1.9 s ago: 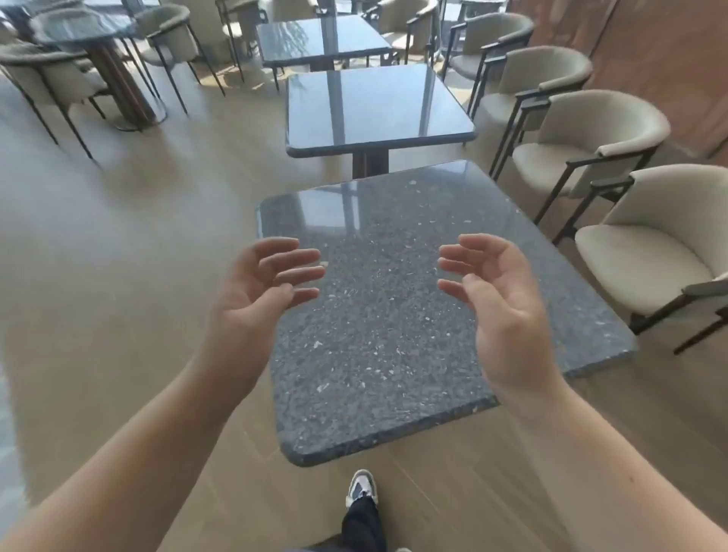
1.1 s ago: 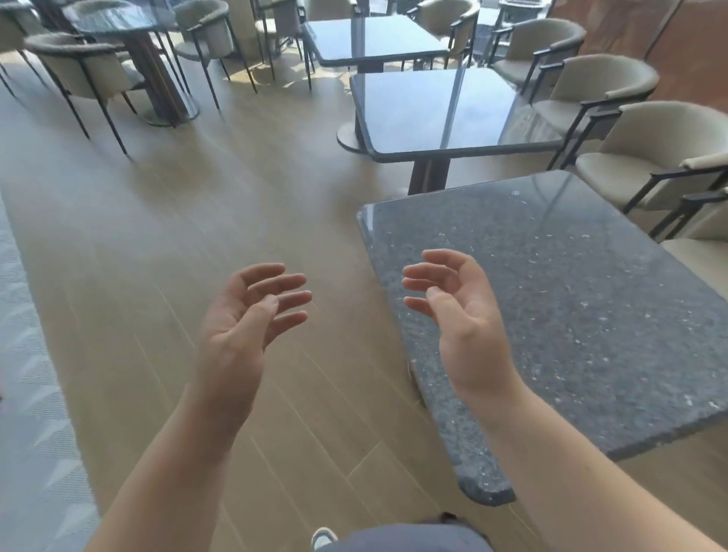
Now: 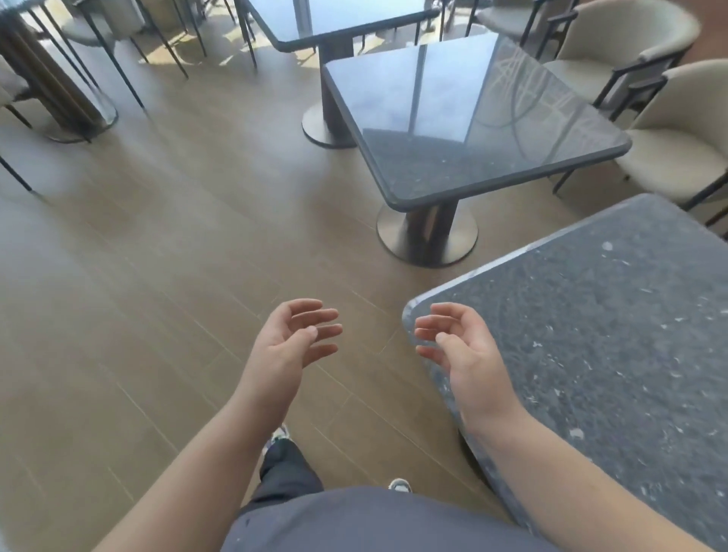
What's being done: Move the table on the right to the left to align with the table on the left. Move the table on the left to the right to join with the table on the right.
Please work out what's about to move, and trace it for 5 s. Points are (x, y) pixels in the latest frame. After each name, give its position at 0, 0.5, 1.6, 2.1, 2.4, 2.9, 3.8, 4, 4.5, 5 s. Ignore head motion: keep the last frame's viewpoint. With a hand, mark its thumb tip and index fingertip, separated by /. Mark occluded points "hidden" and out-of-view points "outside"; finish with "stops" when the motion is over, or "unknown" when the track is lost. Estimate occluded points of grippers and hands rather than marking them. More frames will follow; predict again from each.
square dark gray speckled stone table: (631, 370) (631, 370) (626, 433) (630, 428) (620, 405) (621, 398) (630, 379) (627, 370) stops
left hand: (305, 333)/(319, 310) (311, 234)/(326, 230) (432, 316)/(425, 334) (430, 312)/(424, 326) (425, 273)/(423, 282) (430, 239)/(428, 249) (423, 235)/(419, 241) (432, 241)/(440, 249) (400, 252)/(412, 255) (441, 405)/(475, 409)
right hand: (444, 340)/(432, 314) (381, 298)/(385, 281) (440, 349)/(433, 346) (442, 339)/(433, 338) (438, 298)/(428, 294) (439, 261)/(433, 261) (448, 276)/(445, 269) (474, 292)/(475, 281) (433, 335)/(441, 320) outside

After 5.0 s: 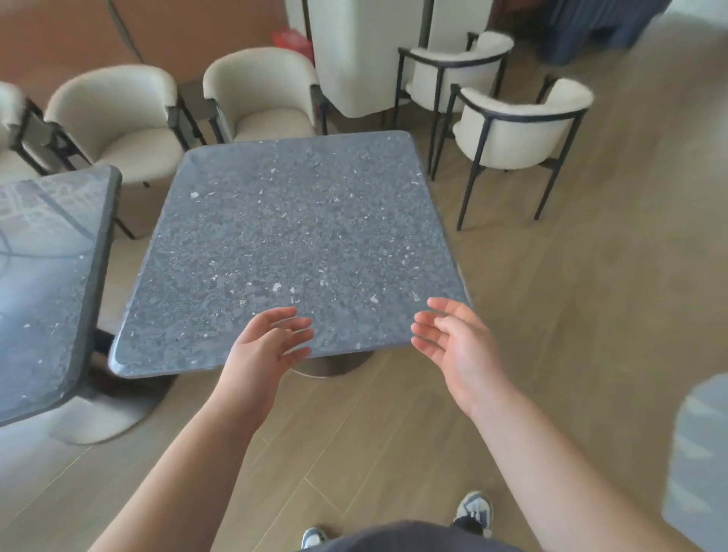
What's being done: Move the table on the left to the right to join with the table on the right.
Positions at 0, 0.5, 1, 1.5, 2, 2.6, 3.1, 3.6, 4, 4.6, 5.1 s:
left hand: (290, 337)/(298, 314) (569, 220)/(580, 195) (545, 114)/(550, 98) (504, 62)/(507, 49) (438, 48)/(434, 37) (352, 46)/(346, 33) (322, 42)/(313, 30) (294, 51)/(284, 40) (235, 82)/(222, 73) (206, 127)/(193, 122) (205, 134)/(200, 135)
right hand: (437, 325)/(428, 304) (715, 234)/(701, 209) (651, 108)/(641, 95) (586, 43)/(578, 37) (476, 18)/(466, 15) (371, 18)/(362, 12) (315, 14)/(308, 9) (273, 27)/(267, 22) (217, 55)/(210, 54) (159, 108)/(158, 111) (153, 139)/(159, 148)

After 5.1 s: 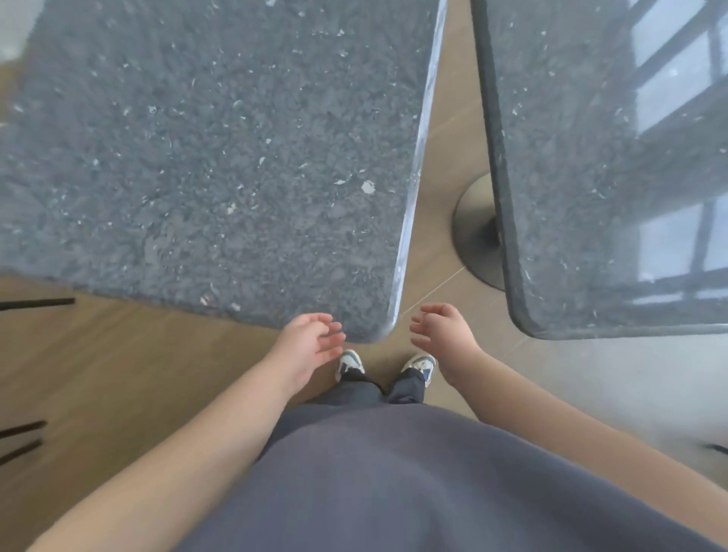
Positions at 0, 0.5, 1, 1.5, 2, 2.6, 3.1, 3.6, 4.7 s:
square dark gray speckled stone table: (227, 120) (234, 155) (228, 153) (254, 150) (270, 135) (281, 131) (285, 128) (290, 127) (278, 127)
left hand: (322, 332)/(330, 322) (302, 306)/(318, 311) (320, 299)/(337, 308) (363, 279)/(379, 292) (400, 260)/(416, 269) (420, 245)/(434, 261) (428, 243)/(443, 258) (406, 271)/(417, 282) (407, 253)/(413, 255)
right hand: (426, 325)/(419, 313) (372, 311)/(365, 318) (359, 311)/(352, 314) (402, 291)/(394, 294) (442, 266)/(435, 271) (467, 247)/(461, 256) (471, 243)/(463, 252) (455, 263)/(443, 273) (456, 248)/(446, 250)

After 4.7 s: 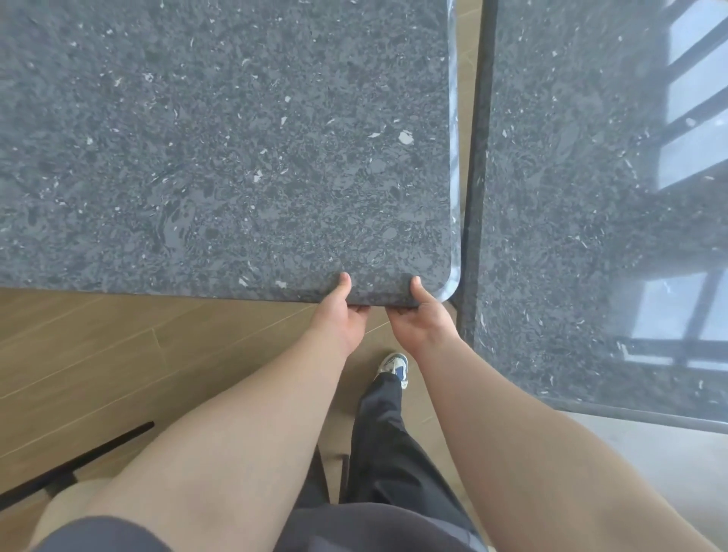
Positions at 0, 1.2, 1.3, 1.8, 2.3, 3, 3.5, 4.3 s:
square dark gray speckled stone table: (245, 108) (233, 134) (231, 138) (229, 138) (232, 148) (230, 151) (247, 146) (254, 143)
left hand: (350, 271)/(358, 275) (292, 337)/(302, 337) (293, 338)/(301, 339) (290, 335)/(296, 339) (308, 332)/(328, 341) (308, 332)/(326, 345) (354, 317)/(366, 329) (361, 318)/(376, 326)
right hand: (406, 276)/(397, 276) (348, 355)/(342, 353) (350, 352)/(342, 355) (352, 350)/(345, 351) (347, 349)/(334, 351) (351, 348)/(335, 353) (400, 331)/(383, 336) (410, 328)/(396, 331)

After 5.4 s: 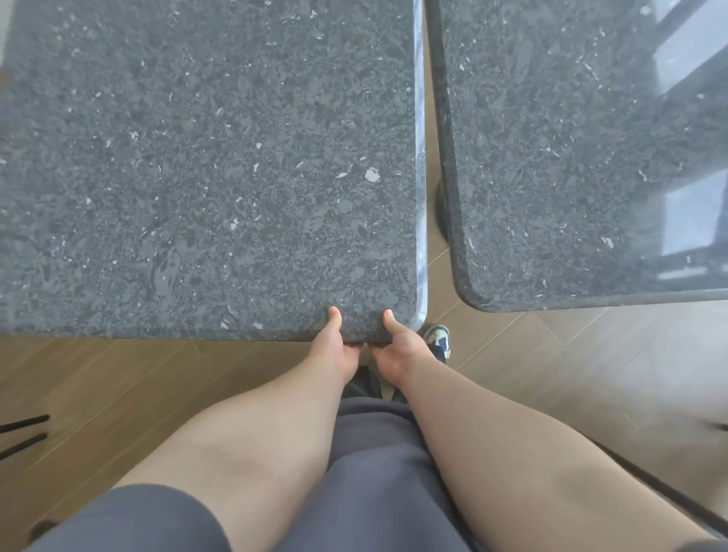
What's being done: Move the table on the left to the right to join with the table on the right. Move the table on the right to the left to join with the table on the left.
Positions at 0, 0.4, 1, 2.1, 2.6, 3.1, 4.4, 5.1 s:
square dark gray speckled stone table: (222, 146) (223, 153) (230, 145) (240, 85) stops
left hand: (338, 303)/(353, 314) (344, 298)/(358, 311) (369, 281)/(384, 292) (346, 282)/(359, 279) (246, 252)/(255, 235) outside outside outside
right hand: (379, 311)/(373, 315) (384, 309)/(377, 316) (408, 290)/(403, 294) (492, 285)/(474, 277) (480, 209)/(463, 198) (203, 227)/(172, 212) outside outside

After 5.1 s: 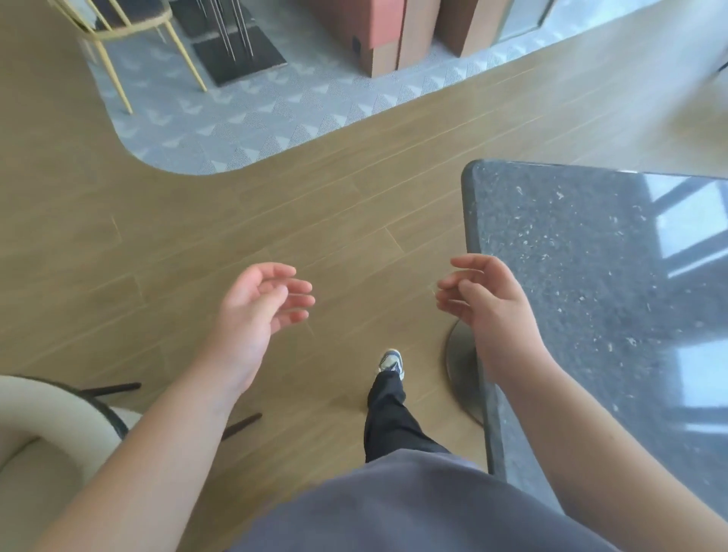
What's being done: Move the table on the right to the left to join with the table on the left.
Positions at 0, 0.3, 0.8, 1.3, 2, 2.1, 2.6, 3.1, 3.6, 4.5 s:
square dark gray speckled stone table: (637, 341) (637, 341) (637, 341) (637, 341) (637, 341) (637, 341) (637, 341) (637, 341) (637, 341) (611, 317)
left hand: (278, 292)/(294, 278) (344, 146)/(359, 135) (384, 16)/(392, 14) outside outside outside outside outside outside outside/(721, 201)
right hand: (465, 289)/(451, 265) (500, 167)/(491, 142) (498, 57)/(490, 39) outside outside outside outside outside outside (706, 194)/(697, 206)

